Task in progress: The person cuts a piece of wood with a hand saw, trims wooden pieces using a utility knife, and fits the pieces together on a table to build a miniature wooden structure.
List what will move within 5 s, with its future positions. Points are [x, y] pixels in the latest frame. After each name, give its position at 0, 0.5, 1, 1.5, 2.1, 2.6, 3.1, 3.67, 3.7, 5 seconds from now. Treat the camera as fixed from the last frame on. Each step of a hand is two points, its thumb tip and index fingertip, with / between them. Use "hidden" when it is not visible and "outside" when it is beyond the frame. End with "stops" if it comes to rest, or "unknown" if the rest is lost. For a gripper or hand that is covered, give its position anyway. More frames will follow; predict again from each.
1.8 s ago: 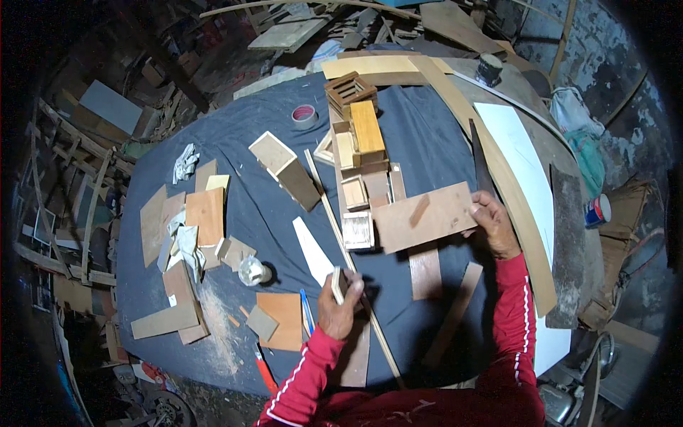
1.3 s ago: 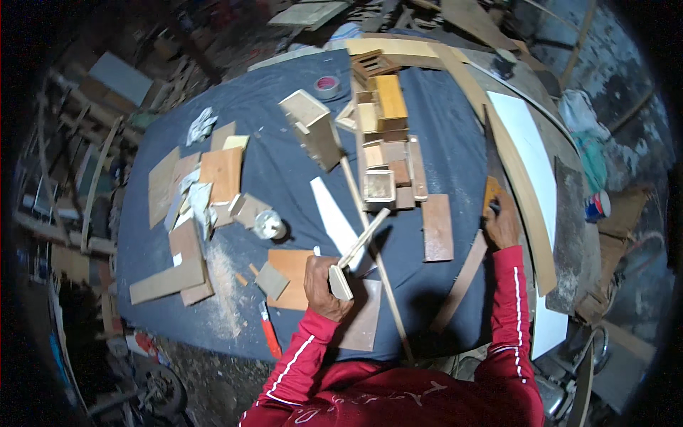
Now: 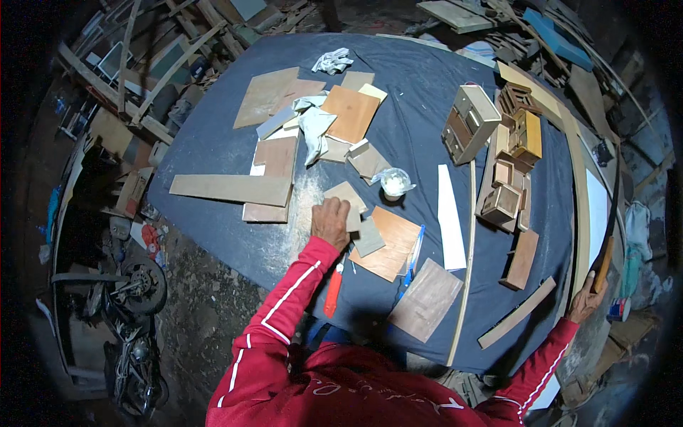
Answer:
hand saw with wooden handle: [610, 235] [519, 280] [408, 297] [405, 276] [396, 283] stops
red utility knife: [333, 290] [333, 290] [333, 290] [333, 290] [333, 290] [333, 290] [346, 280] [323, 299] [318, 294] [264, 216]
small brown rectangular wood block: [351, 220] [306, 227] [274, 236] [277, 229] [272, 174] [268, 188] [270, 203] stops
light rectangular plywood board: [345, 197] [341, 214] stops
left hand: [343, 226]/[346, 208] [315, 236]/[311, 218] [282, 249]/[281, 218] [272, 224]/[276, 202] [268, 169]/[267, 162] [265, 180]/[269, 174] [272, 206]/[278, 196] [261, 207]/[267, 193] [259, 205]/[266, 193] [263, 205]/[260, 200]
right hand: [593, 271]/[596, 275] [476, 330]/[498, 325] [391, 343]/[397, 338] [370, 325]/[383, 314] [309, 249]/[319, 241] [293, 234]/[302, 223] [338, 294]/[354, 287] [317, 298]/[328, 300] [311, 296]/[322, 296] [257, 228]/[262, 235]

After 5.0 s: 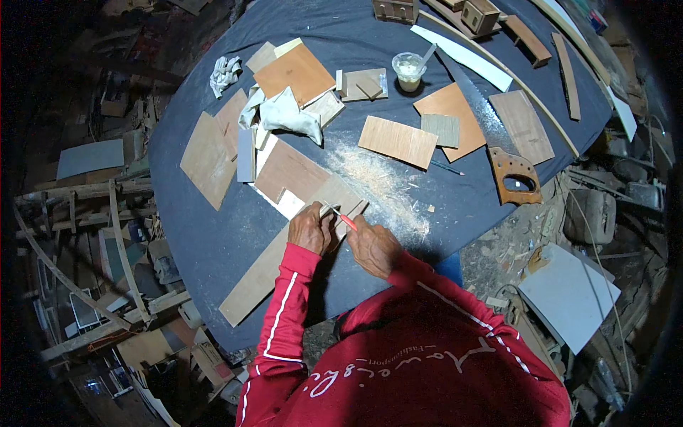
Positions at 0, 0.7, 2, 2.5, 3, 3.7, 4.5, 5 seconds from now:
red utility knife: [346, 220] [348, 218] [348, 216] [362, 212] [366, 216] [355, 220] [356, 221] [396, 206]
small brown rectangular wood block: [326, 211] [330, 210] [329, 219] [329, 224] [330, 214] [336, 213] [334, 214] [310, 192]
left hand: [328, 217]/[322, 216] [328, 219]/[322, 217] [325, 209]/[319, 196] [325, 228]/[322, 215] [329, 220]/[322, 216] [330, 223]/[326, 219] [330, 219]/[322, 219] [307, 196]/[302, 181]
right hand: [351, 239]/[360, 239] [354, 241]/[359, 235] [347, 230]/[344, 209] [349, 227]/[350, 217] [369, 230]/[373, 232] [360, 242]/[365, 240] [359, 233]/[368, 233] [391, 218]/[398, 218]

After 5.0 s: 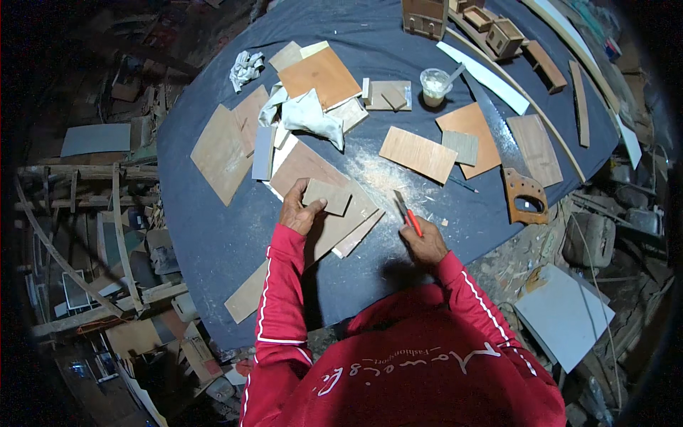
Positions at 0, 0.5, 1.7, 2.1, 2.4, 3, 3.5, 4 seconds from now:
red utility knife: [410, 218] [477, 191] [472, 169] [402, 211] [367, 225] [371, 222] [345, 223] [344, 223]
small brown rectangular wood block: [328, 197] [343, 153] stops
grey square plywood piece: [460, 147] [460, 147] [430, 173] [357, 212] [342, 221] [340, 222] [337, 224] [335, 223]
left hand: [323, 201]/[318, 185] [339, 154]/[327, 140] [404, 187]/[398, 163] [348, 222]/[345, 213] [338, 228]/[331, 225] [332, 226]/[326, 221] [335, 226]/[329, 218] [329, 227]/[324, 218]
right hand: [403, 229]/[409, 230] [464, 195]/[472, 200] [446, 181]/[458, 169] [398, 217]/[401, 213] [370, 238]/[374, 239] [373, 238]/[375, 236] [352, 238]/[348, 213] [354, 233]/[347, 215]

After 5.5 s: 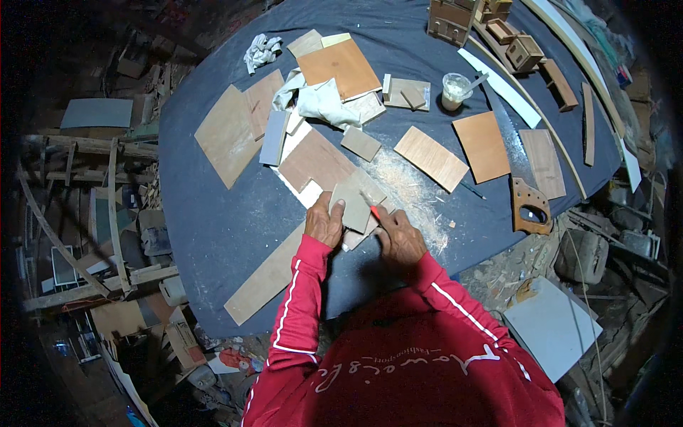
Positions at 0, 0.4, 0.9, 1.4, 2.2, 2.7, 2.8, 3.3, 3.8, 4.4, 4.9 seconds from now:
red utility knife: [374, 210] [392, 209] [397, 196] [376, 222] [365, 231] [364, 233] [361, 226] [361, 226] [361, 224] [361, 216] [361, 218]
grey square plywood piece: [351, 207] [349, 196] [364, 222] [345, 212] stops
left hand: [339, 201]/[336, 198] [332, 201]/[335, 199] [366, 240]/[355, 213] [339, 219]/[337, 213] stops
right hand: [380, 232]/[380, 209] [384, 219]/[384, 213] [386, 206]/[384, 210] [379, 235]/[377, 224] [367, 254]/[377, 249] [365, 248]/[375, 248] [362, 242]/[373, 242] [359, 243]/[373, 241] [363, 251]/[372, 248] [367, 244]/[373, 240] [365, 245]/[375, 241]

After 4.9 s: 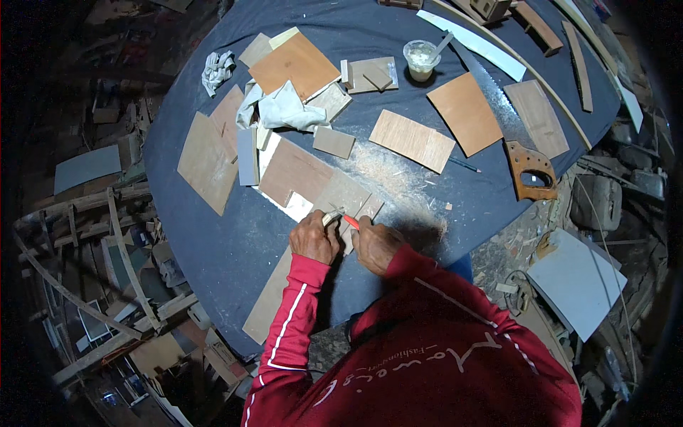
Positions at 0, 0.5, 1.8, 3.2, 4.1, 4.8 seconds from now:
red utility knife: [350, 220] [351, 220] [372, 194] [375, 213] [396, 165] [406, 187]
grey square plywood piece: [333, 217] [333, 217] [342, 227] [346, 225] [353, 224] [349, 200]
left hand: [331, 224]/[324, 223] [330, 223]/[323, 224] [339, 229]/[327, 205] [321, 215]/[325, 203] [349, 231]/[316, 206] [325, 223]/[320, 204]
right hand: [361, 246]/[370, 240] [354, 237]/[368, 235] [355, 218]/[352, 203] [368, 226]/[371, 232] [377, 186]/[378, 189] [381, 205]/[383, 199]

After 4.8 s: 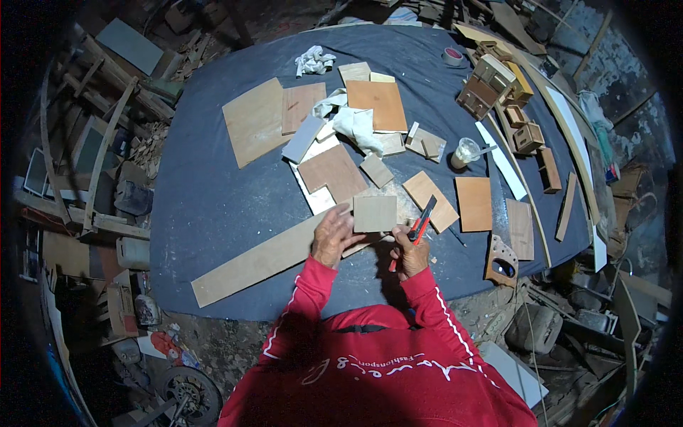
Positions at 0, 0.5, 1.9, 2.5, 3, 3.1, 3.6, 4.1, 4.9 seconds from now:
red utility knife: [419, 226] [401, 226] [401, 226] [407, 228] [408, 226] [410, 224] [402, 227] [395, 228] [417, 219]
grey square plywood piece: [375, 213] [364, 223] [365, 230] [371, 223] [374, 242] [372, 236] [366, 227] [368, 228] [388, 233]
left hand: [350, 219]/[347, 206] [355, 223]/[352, 210] [354, 223]/[354, 208] [345, 211]/[355, 211] [369, 243]/[373, 231] [368, 237]/[372, 225] [362, 229]/[360, 217] [363, 230]/[362, 218] [372, 241]/[388, 227]
right hand: [396, 230]/[396, 228] [402, 234]/[395, 236] [386, 237]/[389, 236] [388, 239]/[389, 240] [393, 240]/[395, 232] [401, 231]/[407, 219] [408, 239]/[408, 220] [401, 238]/[400, 221] [406, 220]/[399, 233]

